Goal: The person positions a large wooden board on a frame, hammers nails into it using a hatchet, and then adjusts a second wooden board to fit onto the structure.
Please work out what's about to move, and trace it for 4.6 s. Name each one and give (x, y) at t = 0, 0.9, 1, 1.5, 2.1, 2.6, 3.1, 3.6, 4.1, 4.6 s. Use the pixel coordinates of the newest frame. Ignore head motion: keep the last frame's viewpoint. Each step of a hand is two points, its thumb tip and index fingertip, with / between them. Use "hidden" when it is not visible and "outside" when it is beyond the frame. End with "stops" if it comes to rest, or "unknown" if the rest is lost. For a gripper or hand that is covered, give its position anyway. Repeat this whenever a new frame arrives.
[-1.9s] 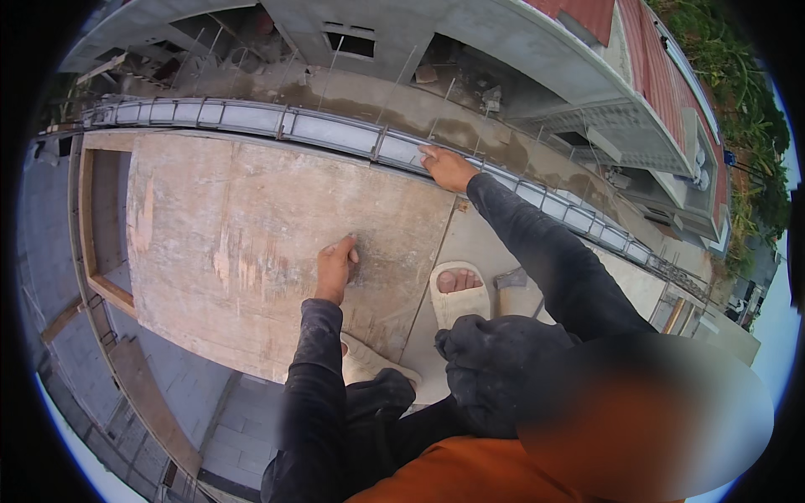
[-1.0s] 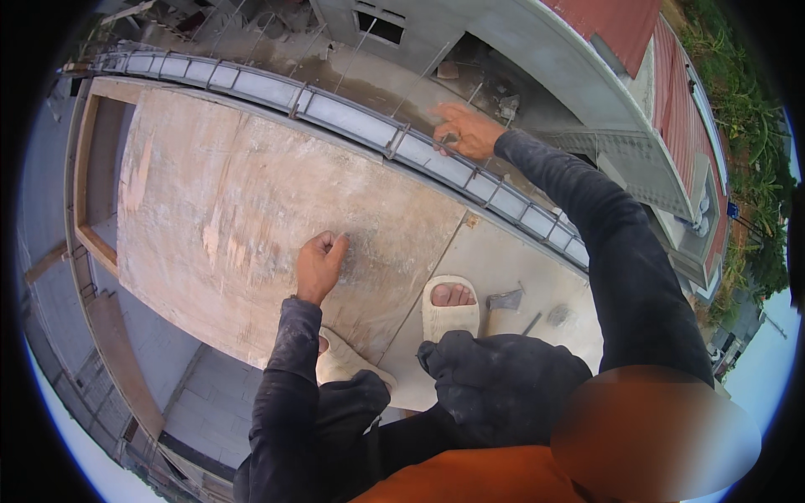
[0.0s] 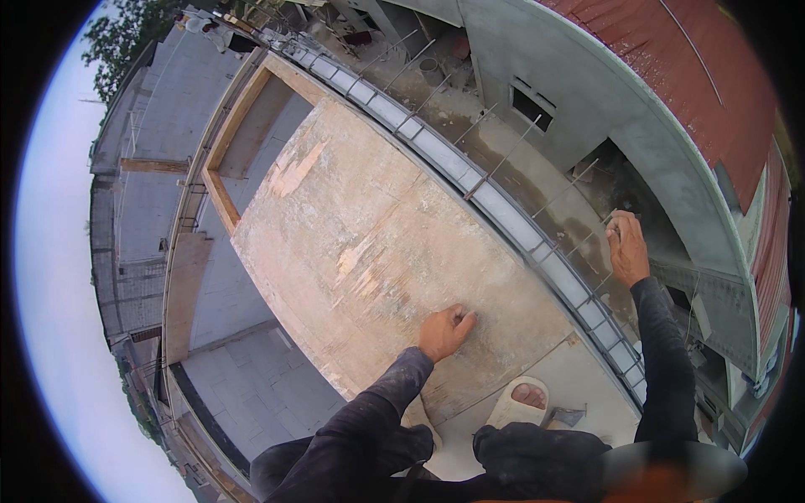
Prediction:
hatchet with wooden handle: (558, 420) (558, 420) (558, 420) (558, 420) (558, 428) (581, 370) (585, 368) (588, 364) (598, 372) (567, 367)
small steel nail: hidden (512, 348) (517, 344) (558, 323) (560, 324) (563, 323) (562, 324) hidden hidden hidden
left hand: (475, 317)/(465, 321) (519, 361)/(517, 353) (518, 352)/(517, 345) (557, 327)/(556, 320) (558, 327)/(557, 319) (558, 329)/(558, 319) (555, 330)/(554, 321) (533, 339)/(527, 329) stops
right hand: (610, 237)/(612, 233) (535, 370)/(544, 352) (543, 377)/(550, 364) (530, 445)/(547, 439) (538, 448)/(559, 434) (564, 403)/(580, 386) (567, 399)/(586, 381) (569, 394)/(586, 379) (573, 391)/(587, 384) (557, 391)/(570, 387)

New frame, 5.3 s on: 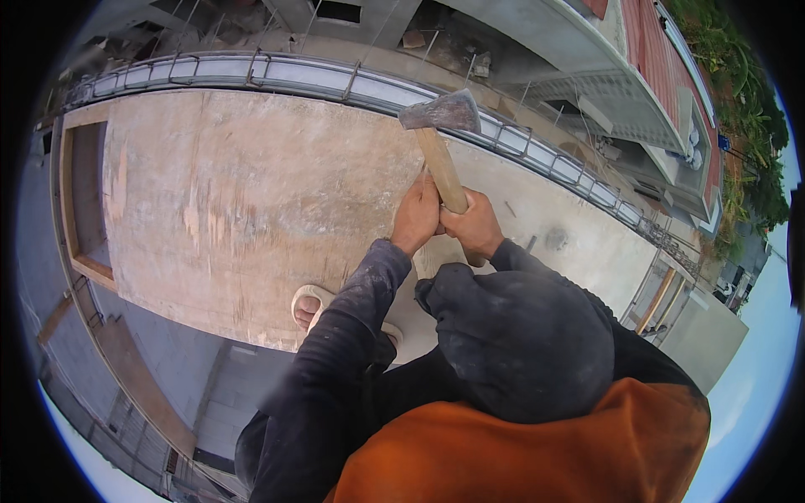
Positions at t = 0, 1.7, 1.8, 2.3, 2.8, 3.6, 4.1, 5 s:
hatchet with wooden handle: (443, 166) (456, 145) (457, 145) (447, 152) (440, 152) (370, 133) (371, 119) (378, 122)
small steel nail: hidden (384, 131) (379, 127) (389, 129) (326, 112) (324, 120) hidden hidden
left hand: (431, 172)/(438, 174) (388, 133)/(388, 131) (382, 127)/(381, 125) (388, 132)/(385, 126) (326, 118)/(324, 113) (325, 122)/(322, 116) (291, 128)/(283, 123) (297, 127)/(285, 126)
right hand: (440, 209)/(436, 202) (436, 160)/(436, 166) (438, 162)/(438, 168) (452, 186)/(458, 173) (451, 186)/(456, 171) (389, 163)/(402, 140) (382, 155)/(400, 132) (392, 147)/(414, 131)

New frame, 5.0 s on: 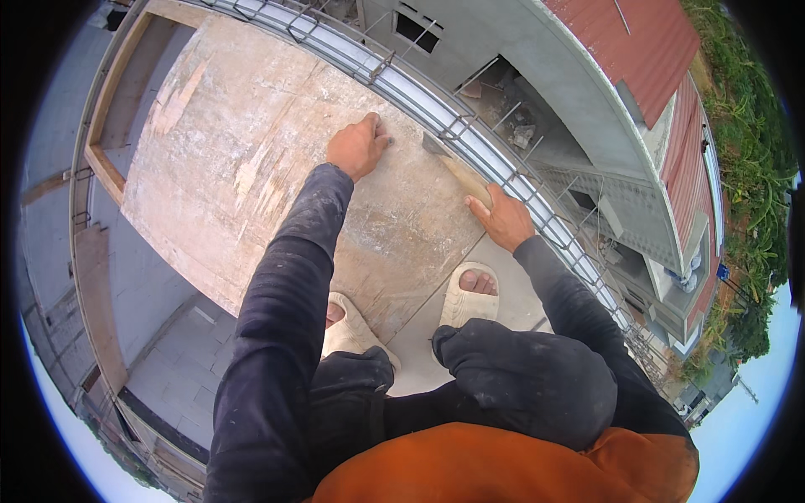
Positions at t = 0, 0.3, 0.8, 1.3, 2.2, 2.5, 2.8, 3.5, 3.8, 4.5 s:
hatchet with wooden handle: (460, 172) (462, 175) (450, 139) (280, 32) (296, 90) (321, 130) (322, 136) (274, 56) (223, 13) (214, 5)
small steel nail: hidden hidden hidden hidden (206, 59) (203, 26) (208, 24) (214, 22) (215, 21) hidden
left hand: (388, 141)/(375, 134) (388, 140)/(375, 132) (416, 159)/(418, 155) (257, 64)/(312, 100) (201, 60)/(206, 58) (203, 24)/(202, 29) (207, 24)/(206, 26) (211, 26)/(212, 24) (213, 24)/(213, 23) (206, 27)/(207, 28)
right hand: (469, 202)/(489, 194) (470, 203)/(491, 196) (424, 191)/(431, 183) (279, 108)/(296, 104) (283, 115)/(300, 122) (321, 161)/(333, 156) (320, 165)/(333, 157) (281, 85)/(297, 65) (237, 30)/(252, 10) (229, 19)/(243, 1)

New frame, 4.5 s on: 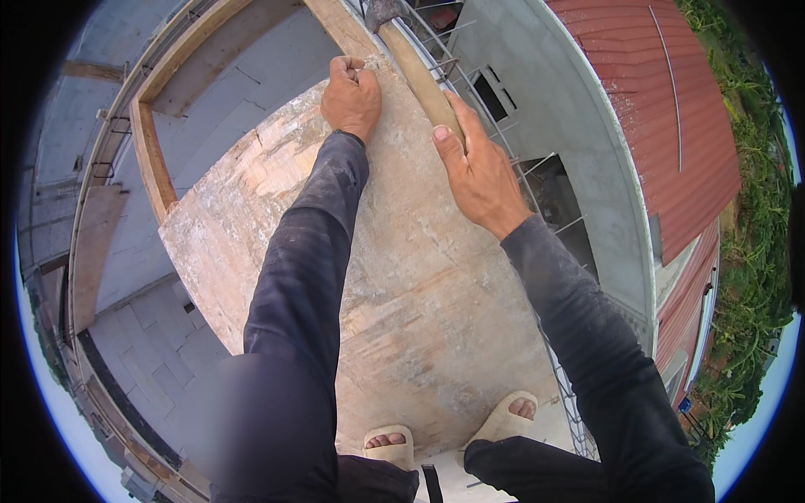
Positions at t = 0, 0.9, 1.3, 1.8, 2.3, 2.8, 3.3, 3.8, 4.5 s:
hatchet with wooden handle: (416, 73) (409, 86) (502, 131) (521, 253) (501, 256) (533, 256) (512, 254) (489, 216) (481, 214)
small steel nail: hidden hidden hidden hidden hidden (491, 320) (436, 154) (442, 155) hidden
left hand: (363, 67)/(359, 64) (348, 65)/(347, 62) (351, 61)/(349, 57) (507, 280)/(526, 286) (492, 286)/(513, 307) (492, 329)/(488, 316) (437, 160)/(431, 151) (440, 161)/(433, 151) (426, 189)/(405, 183)
right hand: (439, 130)/(451, 94) (426, 134)/(449, 140) (514, 201)/(524, 203) (504, 321)/(506, 308) (496, 325)/(495, 317) (504, 315)/(504, 312) (498, 319)/(512, 292) (500, 282)/(510, 247) (489, 272)/(506, 249)

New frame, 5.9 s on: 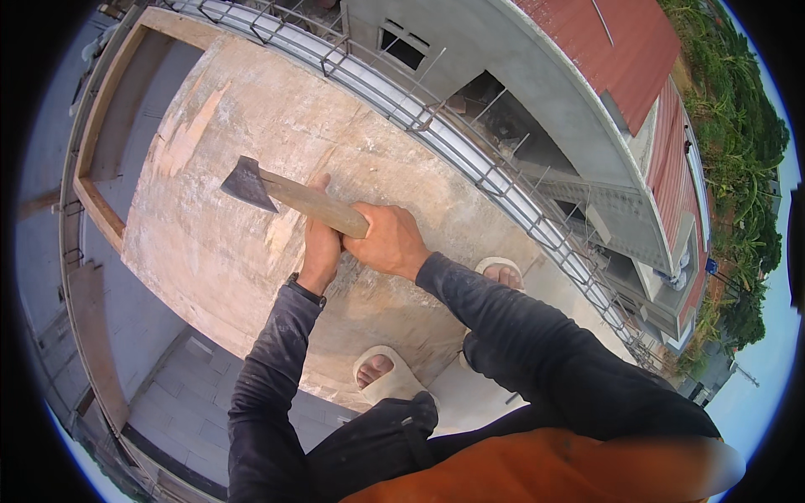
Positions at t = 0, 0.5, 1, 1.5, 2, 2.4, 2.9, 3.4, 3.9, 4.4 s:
hatchet with wooden handle: (297, 197) (314, 167) (368, 130) (461, 101) (448, 147) (433, 139) (425, 134) (449, 126) (399, 144) (251, 251)
small steel nail: hidden hidden (381, 187) (376, 118) (381, 122) (382, 123) (356, 116) hidden hidden hidden
left hand: (326, 194)/(323, 174) (349, 179)/(362, 171) (381, 195)/(377, 183) (374, 123)/(371, 121) (378, 128)/(376, 123) (380, 128)/(377, 125) (354, 148)/(337, 145) (357, 150)/(341, 148) (364, 161)/(349, 166) (214, 306)/(236, 309)
right hand: (347, 232)/(350, 221) (361, 212)/(366, 200) (385, 189)/(395, 184) (480, 148)/(487, 153) (480, 180)/(482, 177) (463, 168)/(475, 166) (453, 167)/(465, 174) (456, 168)/(467, 169) (423, 188)/(439, 189) (274, 308)/(273, 299)

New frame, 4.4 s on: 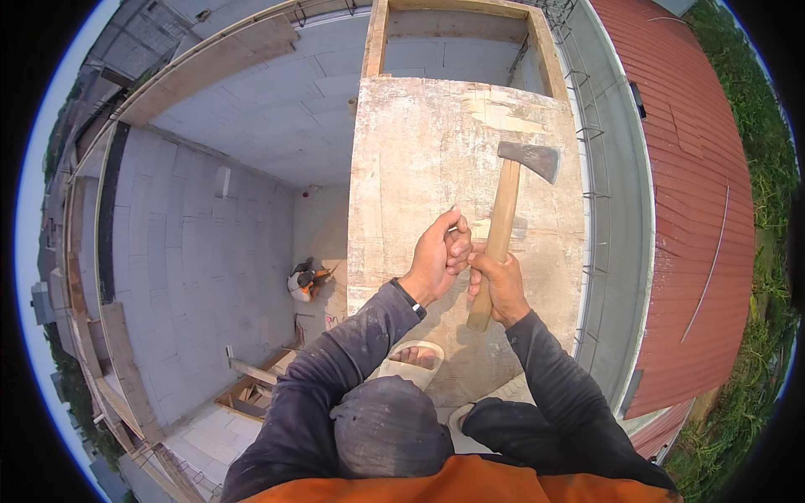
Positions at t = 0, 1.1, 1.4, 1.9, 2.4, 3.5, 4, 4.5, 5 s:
hatchet with wooden handle: (504, 220) (465, 195) (448, 199) (480, 242) (487, 246) (394, 95) (386, 104) (443, 119) (427, 131)
small steel nail: (453, 210) (415, 221) (399, 194) (361, 97) (368, 95) (371, 97) (368, 100) hidden hidden
left hand: (452, 206)/(462, 227) (407, 223)/(414, 211) (398, 190)/(402, 191) (362, 99)/(361, 97) (369, 98)/(366, 97) (372, 101)/(369, 99) (370, 103)/(367, 101) (354, 104)/(354, 107) (353, 106)/(355, 115)
right hand: (472, 256)/(465, 250) (430, 217)/(431, 223) (423, 215)/(425, 222) (466, 276)/(468, 271) (473, 281)/(474, 276) (409, 124)/(420, 119) (403, 129)/(414, 125) (448, 145)/(453, 164) (437, 161)/(445, 172)

